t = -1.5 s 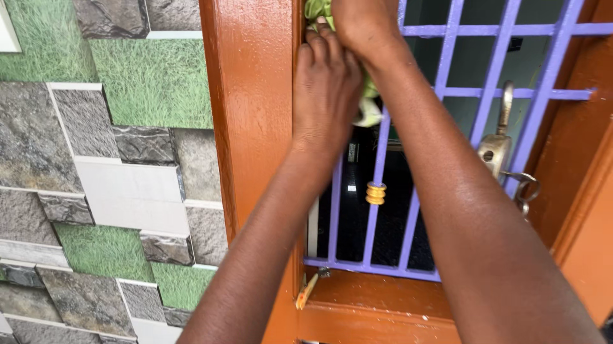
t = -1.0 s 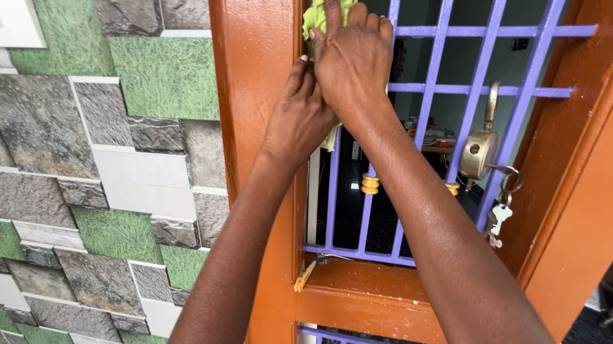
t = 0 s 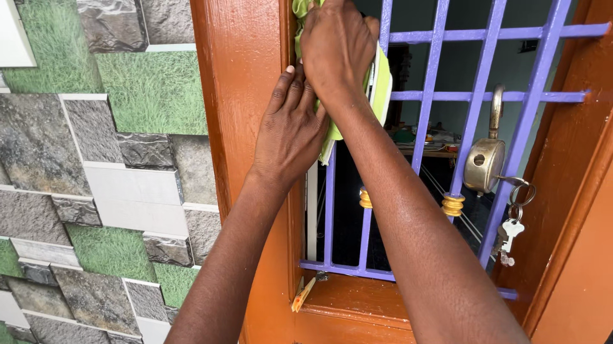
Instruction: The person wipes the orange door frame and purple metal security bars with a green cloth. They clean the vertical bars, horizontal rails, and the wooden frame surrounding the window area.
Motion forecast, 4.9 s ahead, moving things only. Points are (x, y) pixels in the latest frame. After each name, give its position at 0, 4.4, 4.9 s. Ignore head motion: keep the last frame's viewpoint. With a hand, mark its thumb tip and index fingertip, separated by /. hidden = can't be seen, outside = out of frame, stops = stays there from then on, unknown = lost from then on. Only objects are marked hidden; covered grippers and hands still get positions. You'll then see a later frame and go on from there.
lime green cloth: (354, 81) (375, 85) (367, 86)
left hand: (329, 116)/(328, 76) (353, 76)/(345, 70) (358, 20)/(355, 18)

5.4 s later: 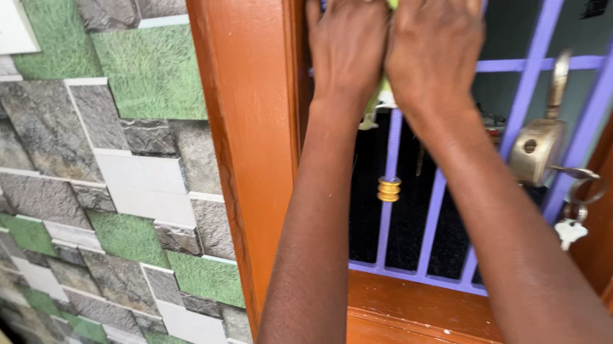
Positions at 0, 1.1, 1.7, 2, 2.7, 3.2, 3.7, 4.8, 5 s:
lime green cloth: (385, 76) (351, 227) (391, 20) (392, 62) (404, 259) (449, 243) (437, 255) (431, 278) (427, 284)
left hand: (375, 17)/(373, 17) (326, 207)/(322, 203) (374, 51)/outside (371, 123)/(341, 68) (359, 212)/(365, 143) (386, 162)/(392, 140) (417, 164)/(407, 154) (392, 177)/(393, 150) (412, 188)/(399, 143)
right hand: (407, 16)/(407, 0) (372, 188)/(377, 161) (418, 22)/outside (368, 80)/(408, 5) (435, 193)/(435, 172) (483, 160)/(467, 149) (448, 172)/(454, 159) (429, 169)/(450, 192) (436, 179)/(442, 190)

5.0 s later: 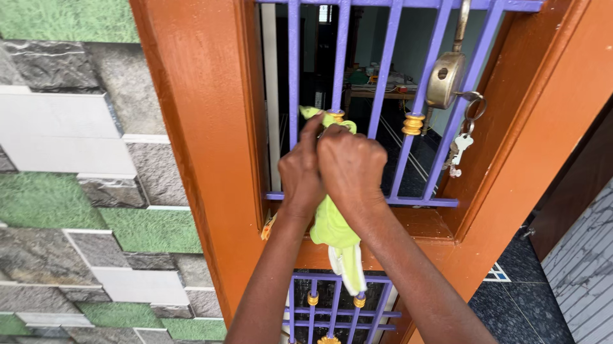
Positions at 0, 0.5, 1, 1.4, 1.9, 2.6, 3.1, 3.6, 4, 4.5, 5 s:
lime green cloth: (335, 210) (341, 202) (338, 205) (340, 202) (339, 204) (337, 212) (347, 202) (410, 204) (414, 204) (405, 205) (412, 198)
left hand: (324, 147)/(314, 115) (325, 150)/(332, 121) (326, 150)/(321, 121) (324, 154)/(327, 125) (323, 155)/(326, 131) (330, 157)/(326, 134) (335, 155)/(345, 133) (396, 176)/(407, 151) (402, 153)/(409, 126) (405, 146)/(408, 139) (409, 144)/(419, 127)
right hand: (339, 140)/(343, 148) (344, 123)/(348, 128) (335, 132)/(349, 123) (341, 119)/(342, 116) (339, 122)/(347, 123) (338, 138)/(348, 134) (348, 137)/(354, 139) (423, 141)/(430, 137) (413, 139)/(407, 146) (419, 142)/(431, 142) (417, 132)/(410, 128)

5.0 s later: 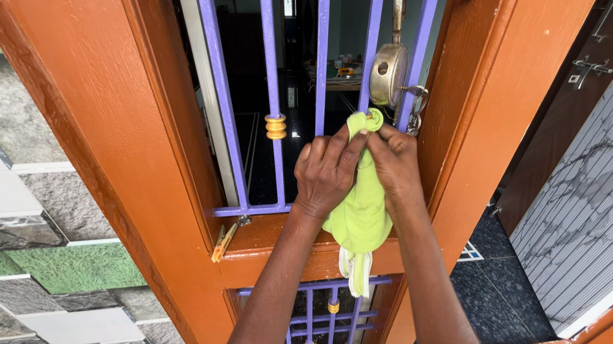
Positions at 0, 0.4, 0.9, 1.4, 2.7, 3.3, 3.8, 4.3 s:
left hand: (356, 144)/(362, 127) (355, 138)/(357, 119) (354, 137)/(357, 116) (356, 141)/(363, 122) (353, 145)/(362, 126) (355, 145)/(361, 129) (357, 147)/(358, 139) (356, 146)/(357, 141)
right hand: (362, 131)/(355, 127) (370, 137)/(378, 147) (376, 147)/(379, 151) (367, 136)/(380, 135) (371, 127)/(361, 135) (386, 130)/(371, 145) (378, 140)/(378, 148) (371, 145)/(376, 139)

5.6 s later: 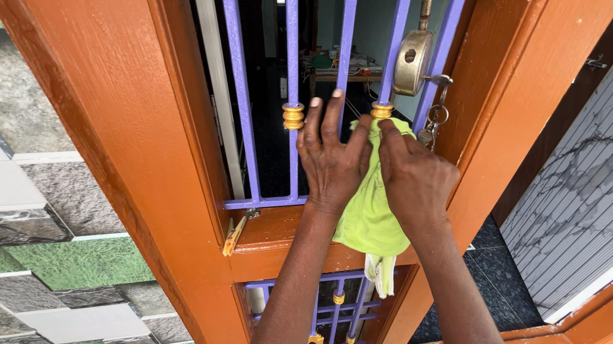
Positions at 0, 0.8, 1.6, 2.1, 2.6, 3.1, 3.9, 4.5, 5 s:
lime green cloth: (374, 208) (383, 213) (381, 204) (388, 203) (380, 205) (380, 206) (377, 200) (376, 209) (378, 207)
left hand: (366, 136)/(367, 120) (360, 136)/(357, 124) (362, 135)/(356, 130) (364, 136)/(357, 129) (359, 134)/(353, 116) (356, 137)/(348, 123) (350, 136)/(350, 124) (352, 140)/(356, 129) (356, 142)/(360, 123)
right hand: (384, 143)/(386, 122) (375, 141)/(372, 122) (372, 146)/(369, 130) (382, 144)/(369, 126) (373, 137)/(372, 126) (373, 138)/(370, 118) (386, 144)/(369, 120) (399, 150)/(407, 155) (399, 127)/(412, 129)

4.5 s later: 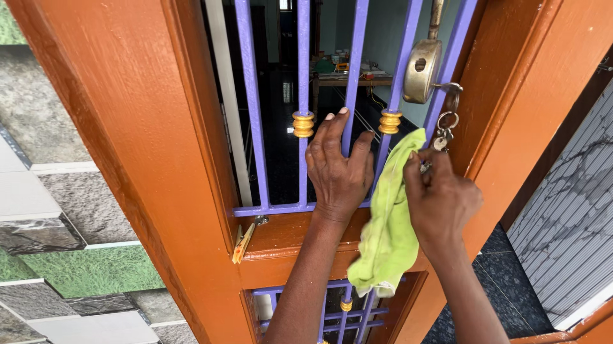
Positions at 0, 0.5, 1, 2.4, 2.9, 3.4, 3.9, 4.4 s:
lime green cloth: (391, 215) (394, 213) (386, 225) (378, 226) (375, 228) (378, 228) (377, 228) (370, 226)
right hand: (414, 155)/(422, 159) (416, 131)/(429, 133) (395, 139)/(410, 115) (373, 145)/(393, 123) (372, 134)/(381, 131) (384, 137)/(401, 135) (391, 132)/(402, 121) (374, 130)/(386, 109)

